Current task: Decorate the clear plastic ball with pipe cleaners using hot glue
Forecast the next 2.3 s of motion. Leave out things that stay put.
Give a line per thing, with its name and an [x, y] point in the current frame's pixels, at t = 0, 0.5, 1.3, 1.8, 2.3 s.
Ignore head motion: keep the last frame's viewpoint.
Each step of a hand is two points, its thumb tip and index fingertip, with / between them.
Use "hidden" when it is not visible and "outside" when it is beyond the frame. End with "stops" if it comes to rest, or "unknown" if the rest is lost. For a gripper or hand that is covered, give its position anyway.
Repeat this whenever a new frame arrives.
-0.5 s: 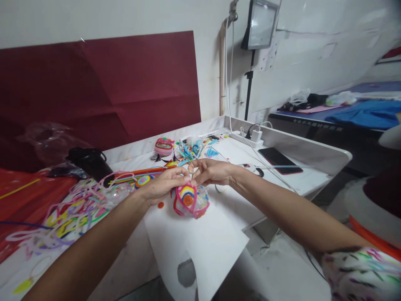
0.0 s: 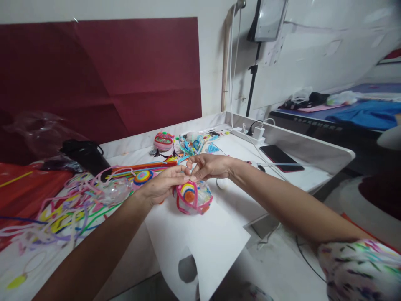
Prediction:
clear plastic ball decorated with pink pipe cleaners and rainbow eyes: [193, 196] [191, 193] [188, 175] [186, 175] [184, 171]
white hot glue gun with orange trigger: [253, 165] [251, 165] [249, 166] [265, 157] hidden
left hand: [192, 180]/[190, 175] [188, 178]/[186, 173] [179, 164]/[180, 157] [177, 163]/[174, 157] [172, 158]/[170, 151]
right hand: [191, 185]/[190, 170] [184, 167]/[192, 166] [249, 177]/[257, 173] [261, 176]/[264, 172] unknown

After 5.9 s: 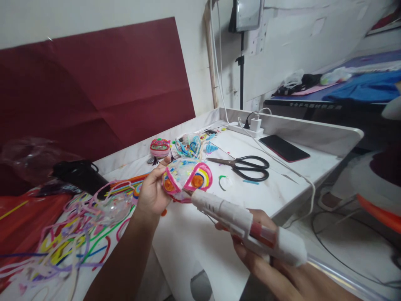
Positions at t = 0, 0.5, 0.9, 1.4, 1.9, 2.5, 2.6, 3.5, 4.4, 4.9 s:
clear plastic ball decorated with pink pipe cleaners and rainbow eyes: [187, 179] [186, 179] [187, 179] [188, 179] [192, 180] [195, 185] [195, 186] [196, 190] [205, 194] [205, 195]
white hot glue gun with orange trigger: hidden [249, 228] [255, 221] [265, 158] [249, 163] stops
left hand: [167, 168]/[170, 156] [167, 169]/[169, 156] [167, 169]/[169, 157] [171, 168]/[171, 158] [175, 171]/[175, 163] [180, 173]/[177, 167] [179, 173]/[177, 167] [183, 175]/[179, 168] [203, 190]/[195, 175] [204, 191]/[194, 173]

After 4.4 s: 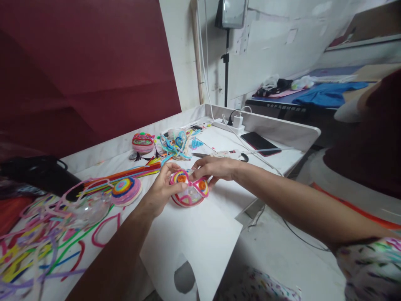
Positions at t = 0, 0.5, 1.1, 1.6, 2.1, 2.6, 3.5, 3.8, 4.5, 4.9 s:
clear plastic ball decorated with pink pipe cleaners and rainbow eyes: [189, 189] [189, 190] [189, 190] [189, 190] [190, 191] [191, 193] [192, 194] stops
left hand: [187, 184]/[180, 170] [188, 186]/[179, 169] [189, 186]/[179, 169] [188, 188]/[180, 169] [190, 192]/[183, 170] [191, 196]/[186, 171] [192, 199]/[187, 167] [192, 200]/[188, 168] [193, 203]/[189, 169] [191, 201]/[188, 168]
right hand: [189, 183]/[192, 177] [189, 183]/[191, 176] [192, 187]/[190, 174] [192, 188]/[189, 174] [193, 186]/[192, 176] [193, 184]/[193, 179] [191, 177]/[193, 182] [189, 183]/[195, 184] stops

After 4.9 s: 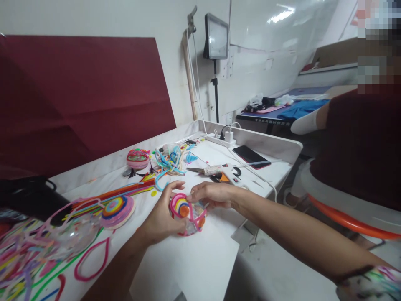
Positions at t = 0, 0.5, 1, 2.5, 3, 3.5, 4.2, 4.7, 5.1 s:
clear plastic ball decorated with pink pipe cleaners and rainbow eyes: [188, 215] [188, 215] [187, 215] [164, 201] [164, 203] [164, 201] [167, 201] [167, 201] [167, 196]
right hand: [184, 203]/[192, 201] [187, 201]/[191, 200] [188, 209]/[193, 202] [166, 193]/[171, 188] [163, 194]/[172, 190] [165, 192]/[172, 188] [165, 193]/[173, 190] [167, 192]/[172, 189] [171, 185]/[173, 183]

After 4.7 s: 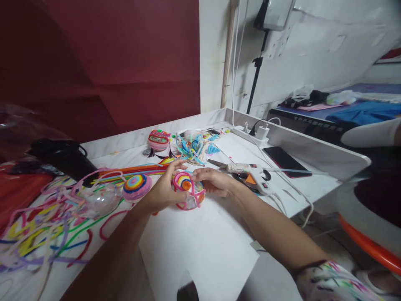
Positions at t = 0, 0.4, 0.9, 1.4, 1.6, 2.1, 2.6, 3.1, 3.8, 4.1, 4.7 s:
clear plastic ball decorated with pink pipe cleaners and rainbow eyes: [188, 190] [189, 185] [189, 187] [189, 182] [188, 180] [186, 181] [186, 182] [186, 180] [186, 181] [185, 177] [183, 178]
left hand: [187, 194]/[185, 162] [179, 169]/[181, 168] [179, 173]/[185, 170] [171, 180]/[178, 179] [173, 185]/[176, 183] [172, 184]/[174, 183] [174, 186]/[175, 187] [174, 186]/[176, 184] [174, 189]/[173, 187] [172, 186]/[174, 181] [173, 186]/[172, 183]
right hand: [190, 181]/[195, 179] [195, 175]/[196, 172] [195, 176]/[195, 172] [197, 168]/[190, 164] [196, 169]/[188, 165] [195, 168]/[186, 165] stops

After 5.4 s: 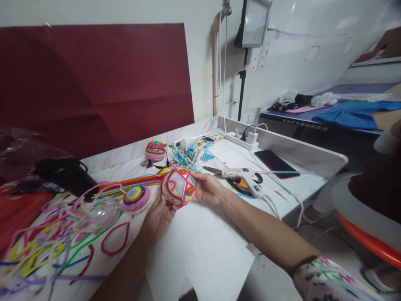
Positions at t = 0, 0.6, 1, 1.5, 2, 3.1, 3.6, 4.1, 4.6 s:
clear plastic ball decorated with pink pipe cleaners and rainbow eyes: [178, 186] [171, 184] [169, 185] [170, 182] [165, 185] [166, 183] [162, 183] [166, 196] [167, 208]
left hand: [169, 196]/[166, 191] [159, 193]/[158, 190] [156, 194]/[154, 190] [157, 193]/[155, 186] [153, 190]/[153, 190] [160, 198]/[158, 186] [148, 194]/[150, 181] [152, 198]/[157, 185] [146, 204]/[158, 196]
right hand: [189, 174]/[182, 174] [188, 178]/[185, 180] [187, 183]/[184, 181] [187, 181]/[184, 180] [182, 193]/[176, 185] [179, 196]/[173, 187] [175, 195]/[169, 186] [181, 209]/[172, 195] [185, 217]/[176, 200]

